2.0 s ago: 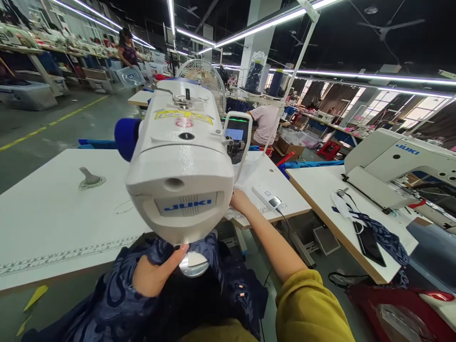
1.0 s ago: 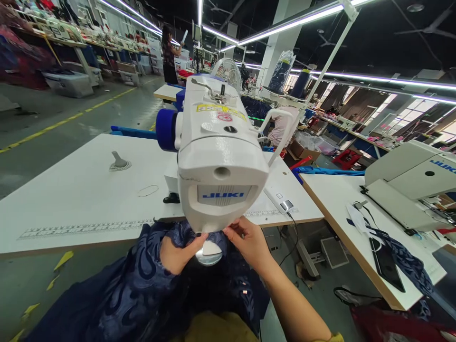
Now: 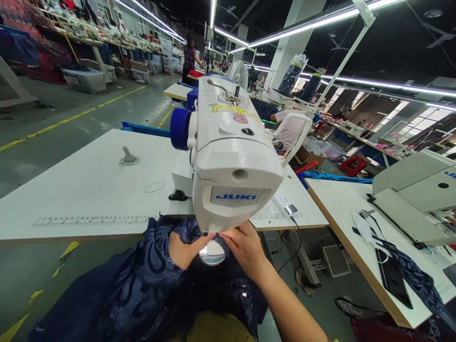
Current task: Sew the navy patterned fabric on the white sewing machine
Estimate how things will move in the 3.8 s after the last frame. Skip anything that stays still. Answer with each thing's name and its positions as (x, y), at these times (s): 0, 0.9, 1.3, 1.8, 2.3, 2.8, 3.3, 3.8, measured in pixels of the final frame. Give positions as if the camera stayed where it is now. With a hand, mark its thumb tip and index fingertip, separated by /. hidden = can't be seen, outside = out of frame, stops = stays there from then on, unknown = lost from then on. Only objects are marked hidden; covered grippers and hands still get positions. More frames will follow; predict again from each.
navy patterned garment: (171, 282) (172, 279) (172, 279) (170, 280) (171, 282) (155, 295) (148, 303) (155, 300)
left hand: (214, 229)/(212, 222) (206, 229)/(209, 220) (205, 230)/(208, 222) (209, 230)/(209, 217) (210, 228)/(209, 225) (178, 223)/(194, 233) (178, 225)/(186, 236) (183, 229)/(188, 238)
right hand: (223, 235)/(215, 232) (234, 231)/(231, 224) (233, 231)/(229, 225) (233, 231)/(231, 226) (233, 232)/(231, 227) (231, 232)/(229, 230) stops

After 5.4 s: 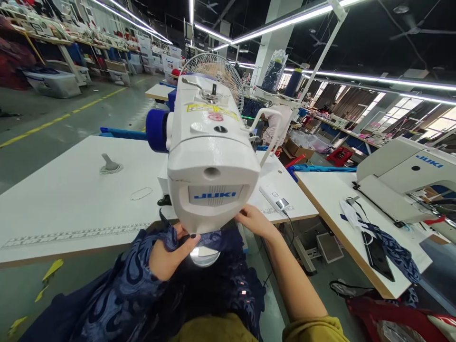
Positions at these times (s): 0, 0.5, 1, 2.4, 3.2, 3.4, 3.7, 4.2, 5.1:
navy patterned garment: (164, 290) (167, 286) (163, 290) (160, 288) (163, 283) (163, 284) (161, 285) (162, 286) (155, 295)
left hand: (202, 232)/(200, 226) (203, 231)/(200, 225) (203, 231)/(204, 231) (204, 230)/(203, 225) (201, 225)/(200, 221) (202, 225)/(200, 223) (201, 228)/(198, 224) (200, 229)/(195, 226) (188, 230)/(183, 231)

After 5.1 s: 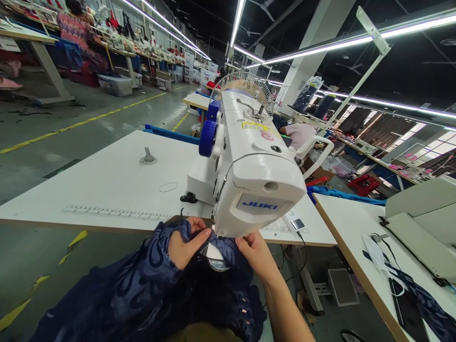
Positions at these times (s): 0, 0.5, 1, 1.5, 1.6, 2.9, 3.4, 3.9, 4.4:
navy patterned garment: (175, 285) (170, 288) (159, 300) (160, 303) (157, 300) (180, 283) (183, 284) (185, 284) (187, 285)
left hand: (210, 230)/(204, 230) (207, 231)/(201, 236) (208, 248)/(202, 258) (233, 313)/outside (233, 318)/outside (216, 232)/(213, 236) (217, 236)/(214, 229) (221, 237)/(217, 238) (222, 235)/(220, 235)
right hand: (234, 236)/(233, 231) (236, 235)/(236, 235) (251, 269)/(250, 268) (228, 294)/(210, 286) (220, 297)/(207, 301) (242, 248)/(240, 244) (239, 234)/(237, 232) unknown

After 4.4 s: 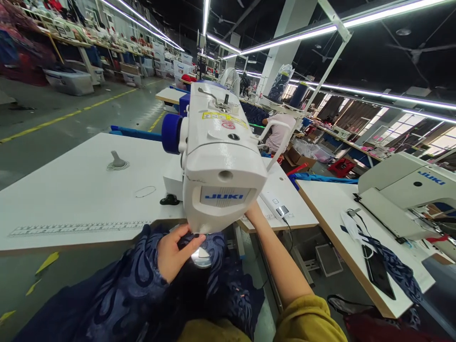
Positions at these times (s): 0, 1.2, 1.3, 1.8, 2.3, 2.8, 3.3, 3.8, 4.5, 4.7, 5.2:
navy patterned garment: (167, 290) (155, 297) (155, 296) (156, 293) (158, 291) (159, 288) (160, 289) (158, 288) (161, 287) (160, 288) (146, 309)
left hand: (203, 233)/(202, 233) (206, 240)/(207, 240) (206, 241)/(206, 241) (204, 239)/(204, 238) (204, 232)/(204, 230) (206, 232)/(205, 231) (201, 233)/(199, 229) (198, 231)/(197, 226) (200, 230)/(198, 226) (201, 231)/(199, 225) (198, 231)/(191, 234)
right hand: (234, 193)/(233, 189) (213, 247)/(206, 243) (212, 251)/(203, 239) (222, 236)/(216, 232) (220, 237)/(211, 234) (213, 231)/(216, 232) (219, 229)/(217, 224) (226, 233)/(224, 225) (226, 232)/(224, 226) (226, 232)/(224, 226) (224, 232)/(223, 232)

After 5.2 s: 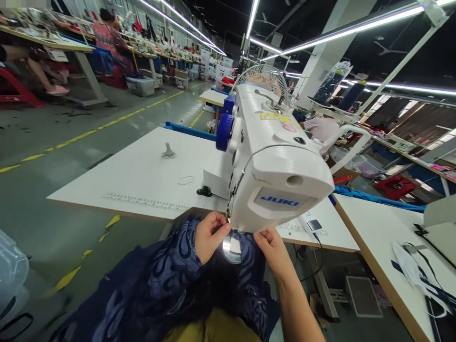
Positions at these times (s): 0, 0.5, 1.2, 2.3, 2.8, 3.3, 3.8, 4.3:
navy patterned garment: (185, 282) (169, 289) (181, 283) (158, 311) (166, 308) (161, 301) (163, 300) (172, 297)
left hand: (232, 225)/(225, 226) (223, 225)/(216, 229) (221, 240)/(218, 235) unknown
right hand: (255, 232)/(253, 231) (249, 231)/(246, 222) (256, 240)/(257, 238) (207, 327)/(179, 298) (219, 319)/(191, 293) (237, 297)/(229, 276) (246, 298)/(243, 281) (233, 297)/(234, 281)

